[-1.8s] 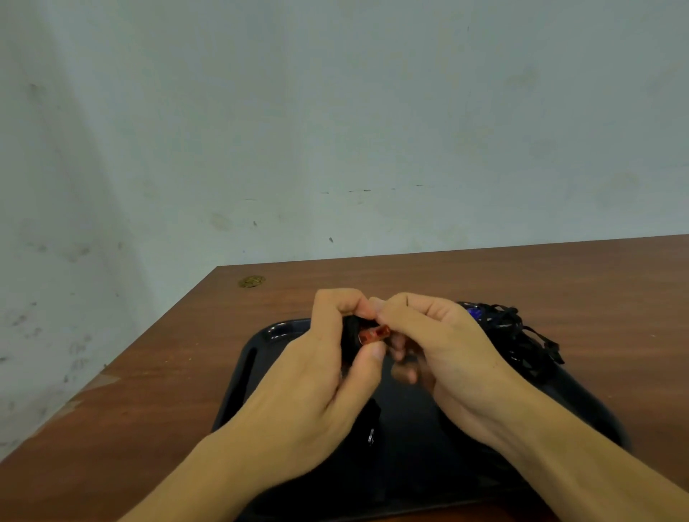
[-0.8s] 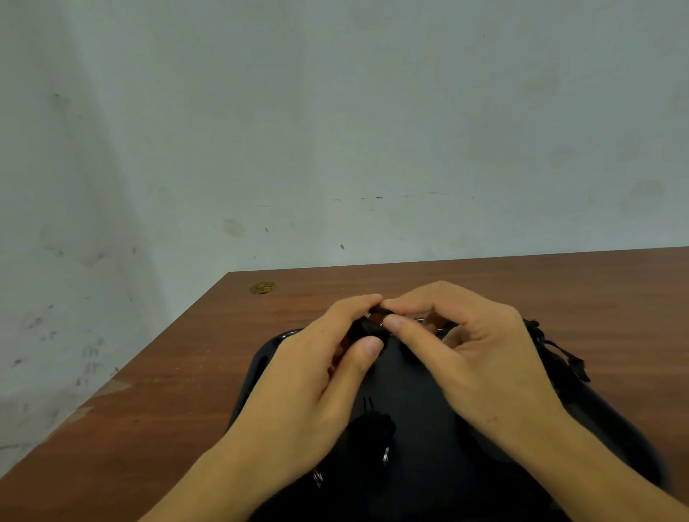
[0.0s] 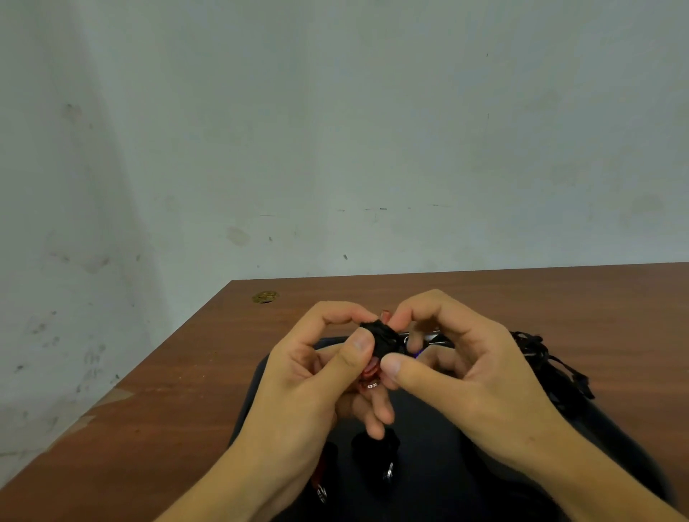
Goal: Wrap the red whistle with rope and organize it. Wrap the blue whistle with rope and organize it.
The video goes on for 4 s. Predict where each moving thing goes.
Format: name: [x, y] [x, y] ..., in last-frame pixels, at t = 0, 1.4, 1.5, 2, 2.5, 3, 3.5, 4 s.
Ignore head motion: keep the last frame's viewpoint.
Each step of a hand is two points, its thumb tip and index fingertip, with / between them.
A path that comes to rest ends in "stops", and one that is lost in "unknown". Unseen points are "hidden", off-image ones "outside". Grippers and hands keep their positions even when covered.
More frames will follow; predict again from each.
red whistle with black rope: [379, 347] [376, 353] [375, 346] [387, 344] [451, 429] [457, 447] stops
blue whistle with black rope: [488, 356] [488, 356] [488, 356] [488, 356] [488, 356] [488, 356] [484, 351] [507, 284]
left hand: [371, 343]/[382, 325] [373, 354]/[375, 339] [374, 351]/[373, 335] [379, 351]/[370, 332] [360, 337]/[361, 351] [368, 348]/[368, 373] [418, 333]/[407, 365] [464, 316]/[452, 344]
right hand: [390, 366]/[389, 333] [379, 363]/[395, 345] [383, 363]/[398, 319] [373, 376]/[372, 311] [436, 454]/[430, 398] [509, 335]/[492, 321] [469, 350]/[487, 345] [504, 285]/[507, 299]

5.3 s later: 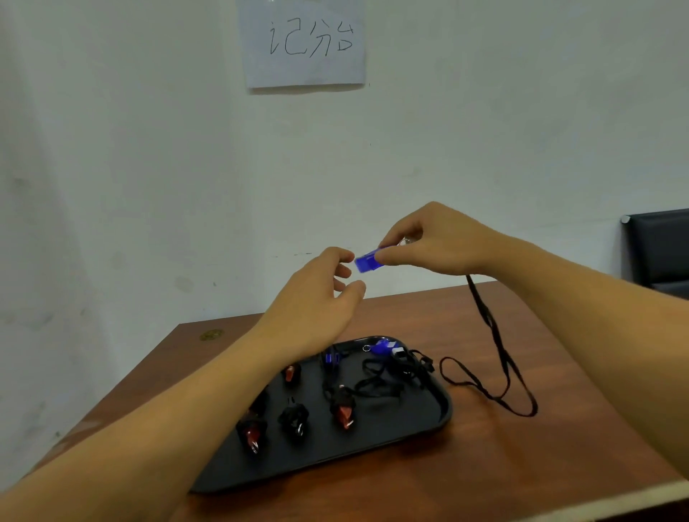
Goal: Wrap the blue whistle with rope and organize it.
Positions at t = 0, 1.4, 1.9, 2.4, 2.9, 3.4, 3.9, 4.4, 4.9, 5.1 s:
blue whistle with black rope: [374, 259] [272, 318] [292, 350] [288, 334] [264, 329] [281, 337] [292, 339] [279, 332] [299, 359] [306, 362]
left hand: [360, 275]/[355, 246] [268, 322]/[271, 344] [289, 357]/[289, 365] [275, 343]/[282, 353] [263, 341]/[263, 350] [275, 345]/[277, 349] [276, 345]/[283, 351] [270, 341]/[279, 347] [294, 364]/[294, 373] [299, 365]/[305, 376]
right hand: [374, 251]/[377, 256] [275, 337]/[274, 345] [284, 338]/[284, 344] [295, 339]/[290, 344] [262, 345]/[267, 357] [271, 318]/[282, 329] [294, 321]/[315, 338] [292, 348]/[279, 352] [293, 340]/[303, 352] [293, 345]/[306, 355]

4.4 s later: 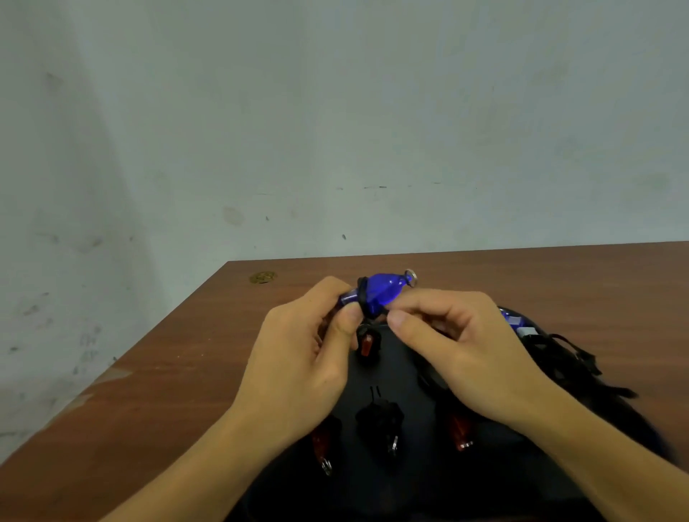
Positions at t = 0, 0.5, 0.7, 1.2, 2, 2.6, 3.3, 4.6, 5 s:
blue whistle with black rope: [378, 293] [421, 348] [446, 361] [373, 278] [420, 333] [432, 331] [375, 298] [455, 382] [459, 372]
left hand: [357, 304]/[370, 316] [399, 348]/[394, 360] [416, 356]/[418, 373] [359, 299]/[375, 311] [410, 348]/[380, 365] [408, 347]/[414, 375] [361, 310]/[365, 343] [425, 384]/[411, 394] [426, 372]/[432, 376]
right hand: [389, 318]/[371, 323] [406, 310]/[421, 333] [418, 324]/[429, 340] [388, 305]/[373, 306] [415, 283]/[425, 305] [431, 293]/[447, 324] [399, 323]/[386, 335] [419, 331]/[427, 358] [404, 329]/[433, 362]

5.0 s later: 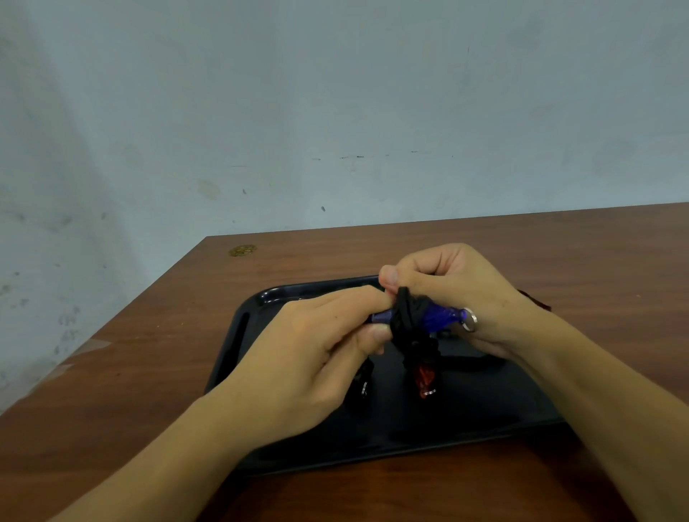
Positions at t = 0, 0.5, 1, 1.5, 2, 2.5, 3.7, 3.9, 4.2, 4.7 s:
blue whistle with black rope: [418, 317] [356, 246] [349, 255] [348, 256] [346, 258] [346, 286] [341, 273] [344, 270] [341, 270] [339, 280]
left hand: [386, 317]/[394, 324] [341, 268]/[363, 282] [331, 265]/[343, 298] [346, 265]/[332, 304] [347, 279]/[335, 311] [379, 293]/[354, 236] [349, 269]/[364, 256] [341, 271]/[365, 245] [345, 273]/[353, 231] [354, 283]/[359, 242]
right hand: [368, 281]/[396, 311] [374, 272]/[363, 290] [371, 276]/[375, 286] [359, 268]/[369, 281] [367, 264]/[367, 271] [364, 257]/[362, 283] [364, 270]/[353, 263] [360, 266]/[352, 261] [357, 265]/[353, 260] [357, 265]/[357, 257]

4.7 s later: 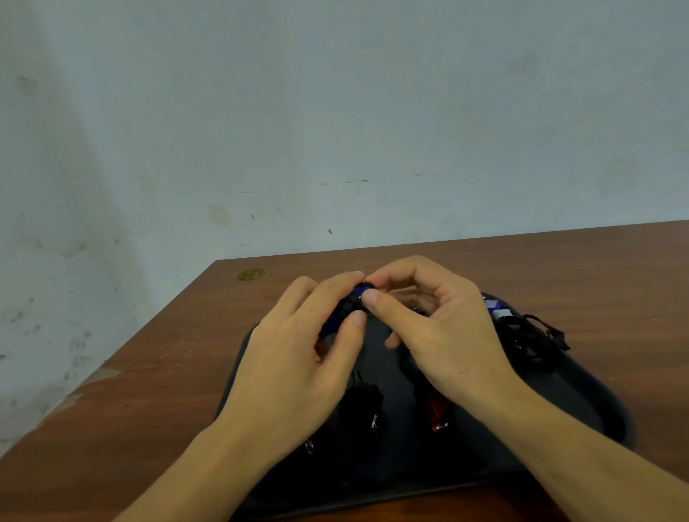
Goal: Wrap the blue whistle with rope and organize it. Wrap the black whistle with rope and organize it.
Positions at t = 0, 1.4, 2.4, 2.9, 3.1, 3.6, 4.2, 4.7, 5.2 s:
blue whistle with black rope: [347, 308] [349, 324] [369, 309] [505, 362] [543, 422] [524, 420] [524, 420] [524, 420] hidden
black whistle with black rope: [511, 322] [511, 322] [511, 322] [511, 322] [511, 322] [511, 322] [504, 298] [358, 287] [332, 278]
left hand: [362, 315]/[366, 272] [365, 325]/[344, 320] [390, 340]/[359, 278] [372, 334]/[362, 320] [375, 335]/[364, 329] [375, 339]/[368, 339] [373, 340]/[366, 342] [318, 271]/[357, 272] [311, 275]/[327, 270]
right hand: [365, 296]/[365, 288] [369, 320]/[355, 308] [376, 295]/[366, 286] [487, 325]/[482, 334] [495, 377]/[514, 390] [527, 310]/[514, 313] [501, 303]/[500, 283] [366, 299]/[349, 272] [348, 298]/[333, 263]

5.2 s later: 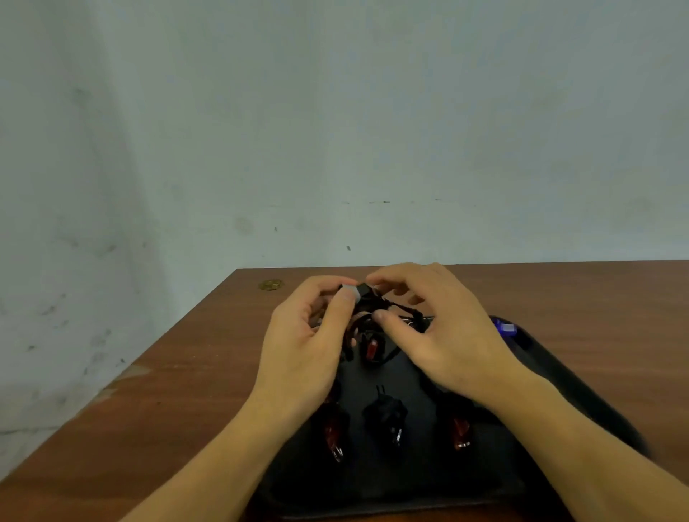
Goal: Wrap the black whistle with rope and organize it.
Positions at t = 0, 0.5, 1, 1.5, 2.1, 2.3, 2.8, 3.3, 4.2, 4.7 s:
black whistle with black rope: [365, 295] [380, 296] [381, 287] [386, 282] [324, 273] [320, 276] [346, 284] [367, 274] [338, 272] [401, 305]
left hand: [347, 291]/[361, 287] [350, 299]/[371, 292] [366, 300]/[377, 335] [374, 295]/[381, 333] [323, 284]/[320, 311] [322, 288]/[307, 316] [338, 291]/[338, 307] [339, 284]/[363, 266] [337, 290]/[338, 310] [379, 316]/[380, 338]
right hand: [378, 315]/[367, 281] [381, 304]/[367, 284] [395, 299]/[385, 257] [387, 286]/[378, 293] [328, 290]/[332, 300] [331, 293]/[349, 311] [329, 273]/[330, 279] [328, 263]/[360, 272] [382, 295]/[383, 323] [376, 241]/[386, 267]

